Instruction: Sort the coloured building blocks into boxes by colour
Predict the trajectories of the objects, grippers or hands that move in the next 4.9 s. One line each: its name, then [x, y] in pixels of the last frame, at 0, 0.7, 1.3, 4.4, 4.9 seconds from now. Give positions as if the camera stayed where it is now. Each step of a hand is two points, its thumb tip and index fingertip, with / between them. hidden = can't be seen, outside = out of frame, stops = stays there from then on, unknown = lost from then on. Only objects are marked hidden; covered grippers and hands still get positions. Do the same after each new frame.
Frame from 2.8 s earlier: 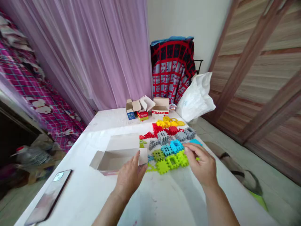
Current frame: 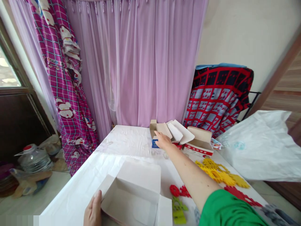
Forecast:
small dark red box with white interior: [131, 201] [128, 200] hidden [133, 186] [139, 182]
long blue cardboard box: [156, 135] [160, 131] outside outside outside
long red and yellow box: [182, 136] [182, 136] [182, 136] [175, 136] [178, 128]
left hand: [99, 192]/[103, 192] [101, 189]/[104, 197] outside/[78, 208] [82, 207]/[90, 199] [130, 195]/[122, 200]
right hand: [158, 141]/[154, 132] [169, 145]/[169, 145] outside [176, 153]/[176, 151] [186, 136]/[187, 136]

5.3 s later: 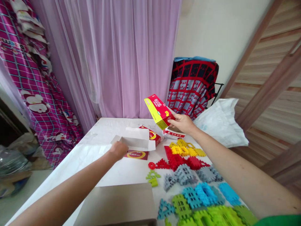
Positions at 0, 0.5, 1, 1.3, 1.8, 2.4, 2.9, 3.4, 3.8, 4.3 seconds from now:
small dark red box with white interior: [135, 146] [141, 139] [140, 144] stops
long blue cardboard box: [118, 210] [118, 210] [118, 210] [119, 224] outside [68, 185] [71, 158] [119, 150] [125, 153] [130, 150]
long red and yellow box: [159, 112] [154, 112] [134, 139] [136, 152] [171, 144] [183, 146] outside outside outside outside
left hand: [130, 153]/[130, 147] [132, 149]/[132, 143] outside/[120, 182] outside/[109, 211] outside/[108, 196] [64, 177]/[73, 174] [56, 157]/[63, 153] [111, 151]/[114, 148] [122, 161]/[122, 156] [125, 150]/[125, 147]
right hand: [167, 121]/[166, 120] [168, 127]/[166, 123] [158, 152]/[155, 145] [161, 165]/[161, 162] [189, 161]/[188, 157] [204, 175]/[202, 162] outside outside [161, 219]/[156, 218] [161, 203]/[156, 207]

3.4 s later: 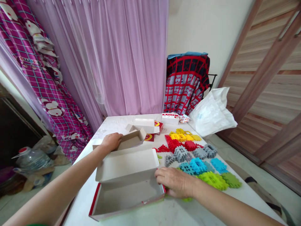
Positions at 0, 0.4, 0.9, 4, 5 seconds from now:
long blue cardboard box: [126, 141] [131, 144] [136, 141] hidden hidden
long red and yellow box: [128, 190] [125, 187] [129, 181] hidden [132, 174]
left hand: [120, 140]/[122, 138] [129, 148]/[129, 144] [131, 139]/[131, 137] unknown
right hand: [167, 188]/[161, 188] [162, 182]/[158, 182] [162, 173]/[158, 175] [193, 198]/[177, 187] [182, 203]/[175, 190]

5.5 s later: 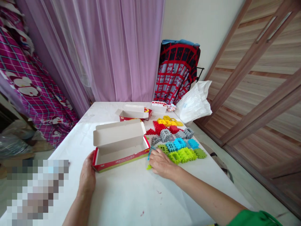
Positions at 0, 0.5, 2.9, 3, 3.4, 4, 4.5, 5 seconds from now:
long red and yellow box: [121, 151] [121, 151] hidden [111, 157] [113, 155] stops
lime green triangle block: [150, 167] [120, 150] [102, 166] stops
left hand: [87, 157]/[95, 151] [94, 157]/[98, 151] unknown
right hand: [152, 167]/[153, 166] [124, 153]/[124, 153] [146, 144]/[146, 138] [146, 145]/[146, 139] [146, 142]/[146, 138] [142, 143]/[142, 138] [146, 143]/[142, 138] [147, 144]/[142, 138]

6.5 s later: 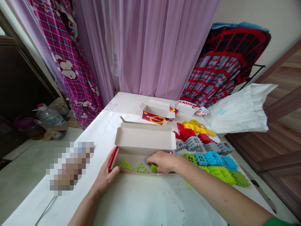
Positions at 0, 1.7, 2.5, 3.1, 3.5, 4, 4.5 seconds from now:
small lime green connector block: [154, 168] [153, 167] hidden hidden hidden [155, 170] [133, 162]
stack of lime green square blocks: hidden [190, 180] [152, 159] [125, 164] [128, 163] stops
left hand: [118, 164]/[116, 149] [116, 162]/[114, 149] [121, 166]/[118, 149] [124, 169]/[120, 148] stops
right hand: [159, 172]/[148, 168] [195, 184]/[187, 175] [152, 171]/[148, 154] [125, 170]/[125, 159] [139, 158]/[136, 158] [158, 175]/[157, 169] [136, 161]/[134, 159]

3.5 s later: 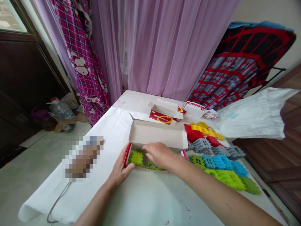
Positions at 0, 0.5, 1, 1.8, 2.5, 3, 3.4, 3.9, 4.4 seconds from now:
small lime green connector block: hidden [162, 167] [141, 157] [138, 155] stops
stack of green window blocks: [197, 162] [197, 162] [197, 162] [197, 162] [195, 160] [196, 159] [198, 155] [197, 152] [149, 159]
left hand: [133, 162]/[129, 143] [133, 162]/[128, 143] [133, 163]/[129, 143] [131, 159]/[127, 142] [129, 158]/[127, 142] [129, 158]/[127, 143] [129, 157]/[125, 142] [131, 159]/[128, 142] [133, 161]/[129, 143]
right hand: [147, 154]/[145, 153] [165, 172]/[163, 167] [144, 156]/[143, 154] [212, 153]/[207, 151] [199, 168]/[190, 152] [201, 168]/[193, 153] [202, 165]/[197, 152] [197, 162]/[188, 141] [151, 168]/[150, 155]

